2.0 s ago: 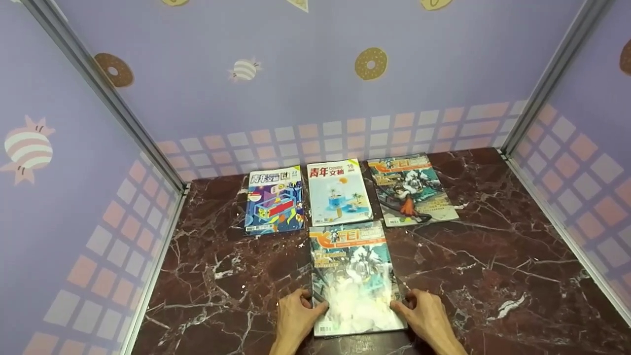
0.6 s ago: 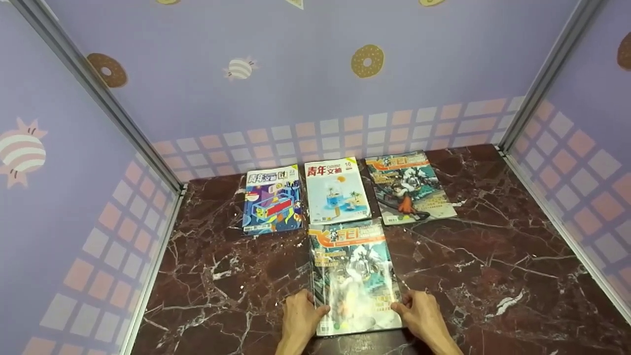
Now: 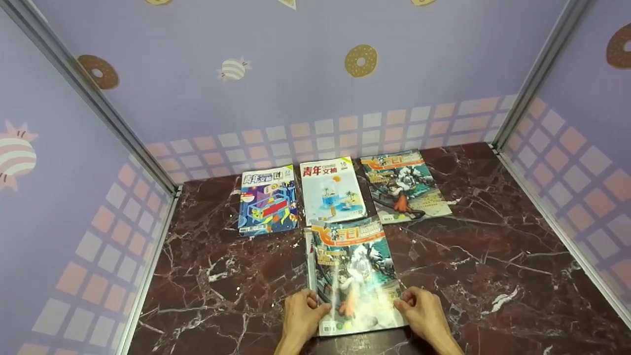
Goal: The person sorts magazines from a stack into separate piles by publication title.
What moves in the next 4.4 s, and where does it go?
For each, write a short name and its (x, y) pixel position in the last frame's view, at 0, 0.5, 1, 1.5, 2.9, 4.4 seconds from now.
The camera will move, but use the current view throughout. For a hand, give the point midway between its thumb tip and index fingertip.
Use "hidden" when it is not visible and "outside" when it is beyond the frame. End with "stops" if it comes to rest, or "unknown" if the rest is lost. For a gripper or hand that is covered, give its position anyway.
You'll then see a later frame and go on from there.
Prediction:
orange and teal FEI magazine: (356, 274) (369, 261) (385, 237) (397, 211) (403, 182) (402, 187)
left hand: (321, 299) (334, 286) (350, 261) (364, 232) (382, 202) (379, 203)
right hand: (395, 299) (409, 289) (426, 262) (437, 232) (441, 193) (437, 199)

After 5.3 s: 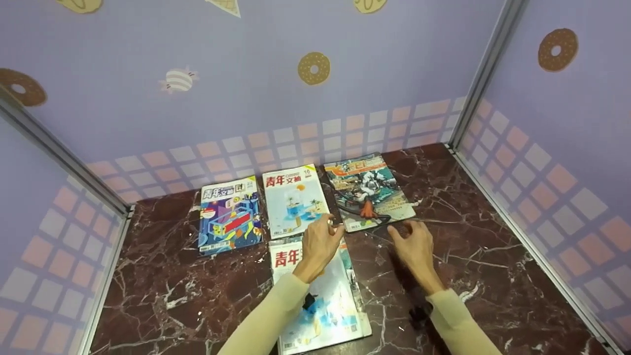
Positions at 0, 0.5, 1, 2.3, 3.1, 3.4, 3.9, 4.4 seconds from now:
white Youth Digest magazine with popsicle cover: (320, 294) (320, 294) (320, 294) (311, 293) (308, 294) (308, 287) (308, 279) (304, 255)
left hand: (335, 217) (318, 239) (290, 274) (278, 324) (285, 324) (284, 322) (283, 314) (280, 292)
right hand: (392, 221) (374, 260) (352, 293) (346, 317) (342, 319) (342, 318) (342, 316) (342, 290)

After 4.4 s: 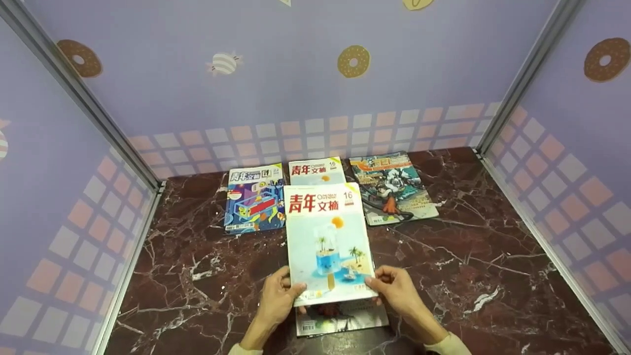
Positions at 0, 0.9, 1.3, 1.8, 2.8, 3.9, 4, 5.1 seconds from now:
white Youth Digest magazine with popsicle cover: (329, 242) (324, 192) (323, 184) (321, 186) stops
orange and teal FEI magazine: (341, 315) (341, 315) (341, 315) (341, 315) (341, 315) (341, 315) (341, 315) (360, 275)
left hand: (303, 275) (299, 219) (300, 208) (300, 206) (298, 207) (294, 238) (296, 247) (300, 300)
right hand: (364, 279) (355, 215) (352, 201) (349, 202) (349, 204) (365, 243) (369, 252) (373, 303)

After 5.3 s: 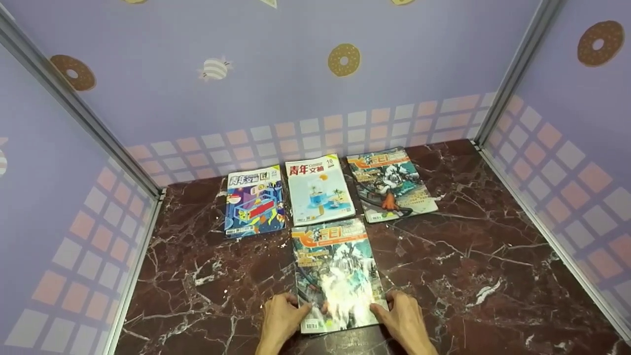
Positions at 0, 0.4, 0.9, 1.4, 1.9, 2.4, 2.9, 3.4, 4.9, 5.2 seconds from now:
orange and teal FEI magazine: (338, 274) (339, 273) (340, 275) (347, 267) (362, 238) (379, 210) (391, 193) (394, 182) stops
left hand: (302, 303) (309, 307) (305, 304) (315, 303) (330, 273) (345, 251) (360, 227) (369, 211) stops
right hand: (374, 298) (374, 300) (378, 301) (387, 296) (402, 270) (420, 242) (429, 217) (432, 198) (425, 195) (426, 196)

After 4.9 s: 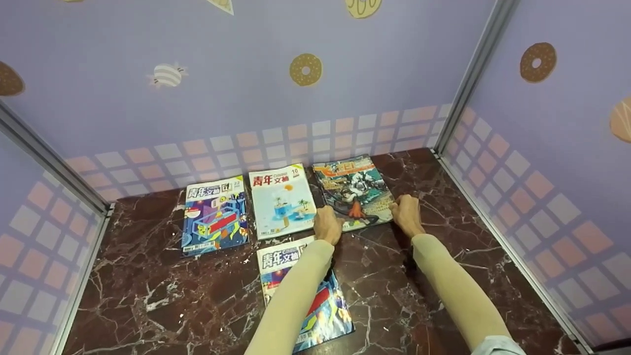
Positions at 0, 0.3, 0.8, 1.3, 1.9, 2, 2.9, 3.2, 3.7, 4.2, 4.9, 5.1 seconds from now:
colorful blue and purple Youth Digest magazine: (315, 298) (315, 298) (315, 298) (315, 298) (315, 298) (315, 298) (289, 311) (291, 308) (289, 309) (289, 305) (269, 296) (260, 289)
left hand: (336, 216) (335, 217) (331, 216) (329, 220) (300, 254) (296, 262) (273, 323) (274, 325) (285, 328) (272, 318) (267, 311) (261, 305)
right hand: (390, 203) (390, 204) (393, 205) (383, 224) (355, 271) (352, 276) (339, 309) (341, 310) (340, 310) (338, 312) (329, 313) (322, 306)

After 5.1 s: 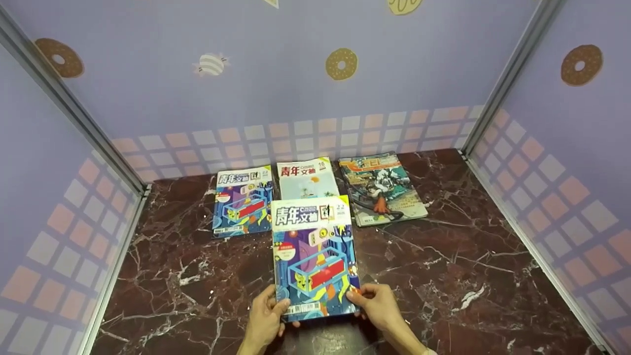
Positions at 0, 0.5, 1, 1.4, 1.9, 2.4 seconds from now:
colorful blue and purple Youth Digest magazine: (314, 256) (290, 233) (268, 217) (255, 206) (244, 201) (243, 199)
left hand: (288, 287) (264, 265) (246, 246) (231, 232) (219, 221) (218, 219)
right hand: (346, 293) (322, 265) (300, 241) (283, 224) (272, 214) (270, 213)

